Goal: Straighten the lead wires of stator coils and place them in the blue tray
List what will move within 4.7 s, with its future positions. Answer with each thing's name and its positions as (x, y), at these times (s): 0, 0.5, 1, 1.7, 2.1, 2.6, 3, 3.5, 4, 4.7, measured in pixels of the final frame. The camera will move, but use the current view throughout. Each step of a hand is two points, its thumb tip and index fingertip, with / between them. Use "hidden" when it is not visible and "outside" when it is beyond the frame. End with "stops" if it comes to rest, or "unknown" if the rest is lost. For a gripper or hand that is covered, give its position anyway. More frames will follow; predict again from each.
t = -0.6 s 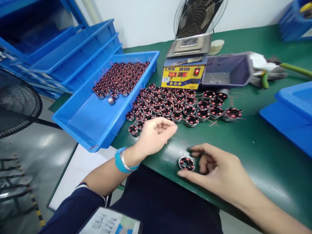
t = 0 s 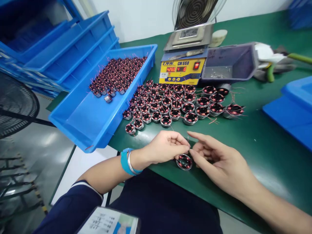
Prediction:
left hand: (191, 149)/(187, 147) (190, 148)/(187, 148) (196, 153)/(188, 148) (197, 159)/(189, 145) (192, 153)/(190, 149) (192, 149)/(191, 149) (197, 151)/(194, 151) (197, 151)/(193, 151) (195, 149)/(192, 150) (196, 148)/(194, 150)
right hand: (188, 148)/(183, 138) (194, 150)/(186, 138) (195, 152)/(187, 145) (201, 153)/(189, 150) (199, 147)/(195, 154) (205, 148)/(197, 147) (198, 146)/(194, 149) (197, 147)/(194, 152) (203, 143)/(202, 149) (202, 150)/(195, 150)

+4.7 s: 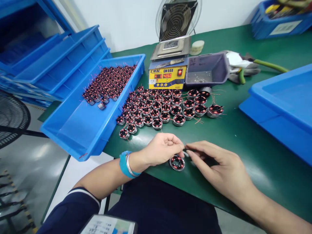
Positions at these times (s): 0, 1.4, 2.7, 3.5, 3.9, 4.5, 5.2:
copper-wound stator coil: (177, 162) (176, 167) (176, 169) (181, 165) (183, 165) (181, 176) (153, 166)
left hand: (185, 147)/(183, 149) (184, 159)/(184, 157) (186, 163)/(185, 158) (196, 155)/(185, 150) (174, 145)/(162, 136) (178, 170)/(160, 158) (167, 158)/(152, 158)
right hand: (189, 149)/(183, 149) (199, 160)/(184, 156) (192, 157)/(190, 165) (183, 163)/(188, 158) (180, 167)/(179, 162) (181, 177)/(174, 169) (155, 167)/(162, 163)

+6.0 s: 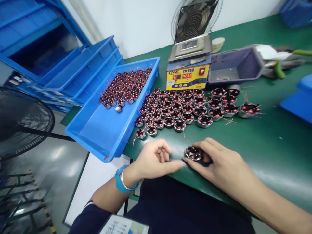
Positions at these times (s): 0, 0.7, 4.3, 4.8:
copper-wound stator coil: (193, 154) (216, 168) hidden hidden
copper-wound stator coil: (152, 131) (152, 131) (155, 131) (174, 152)
left hand: (190, 163)/(168, 155) (218, 172)/(194, 164) (153, 137)/(152, 131) (166, 151)/(170, 150)
right hand: (186, 154)/(193, 153) (208, 166)/(218, 168) unknown

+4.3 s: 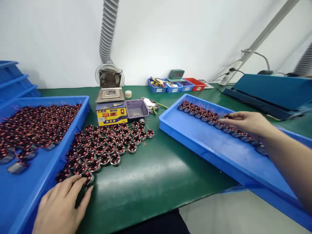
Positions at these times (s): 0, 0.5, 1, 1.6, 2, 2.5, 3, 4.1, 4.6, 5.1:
copper-wound stator coil: (87, 178) (111, 193) (119, 190) (117, 198) (119, 197) (118, 198) (117, 201) (121, 199) stops
left hand: (87, 186)/(85, 178) (105, 195)/(109, 191) (130, 196)/(117, 179) (130, 198)/(118, 184) (124, 180)/(121, 178) (123, 179)/(118, 180) (124, 186)/(120, 180) (125, 182)/(123, 171) (124, 178)/(120, 181) (125, 179)/(122, 181)

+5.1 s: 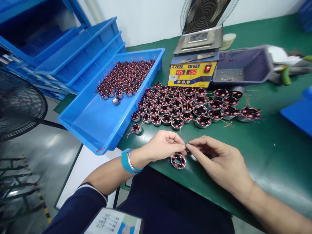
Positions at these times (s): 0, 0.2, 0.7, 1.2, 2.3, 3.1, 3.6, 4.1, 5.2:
copper-wound stator coil: (178, 161) (179, 162) (179, 163) (181, 164) (180, 165) (180, 165) (180, 166) (181, 168) (183, 173)
left hand: (187, 148)/(184, 147) (187, 149)/(184, 150) (195, 156)/(186, 152) (201, 154)/(187, 152) (192, 155)/(187, 153) (195, 155)/(187, 153) (198, 157)/(187, 154) (193, 158)/(189, 157) (197, 166)/(192, 163)
right hand: (186, 143)/(186, 147) (190, 147)/(190, 153) (191, 147)/(191, 155) (197, 150)/(190, 153) (196, 154)/(189, 155) (197, 154)/(192, 155) (196, 154)/(190, 153) (195, 152)/(194, 159) (196, 155)/(198, 172)

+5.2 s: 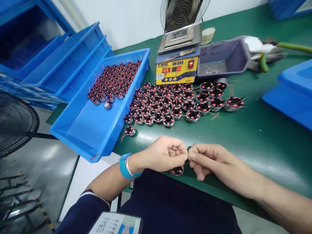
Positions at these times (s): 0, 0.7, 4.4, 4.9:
copper-wound stator coil: (130, 131) (130, 131) hidden (163, 146)
right hand: (187, 151)/(191, 166) (194, 156)/(187, 156) unknown

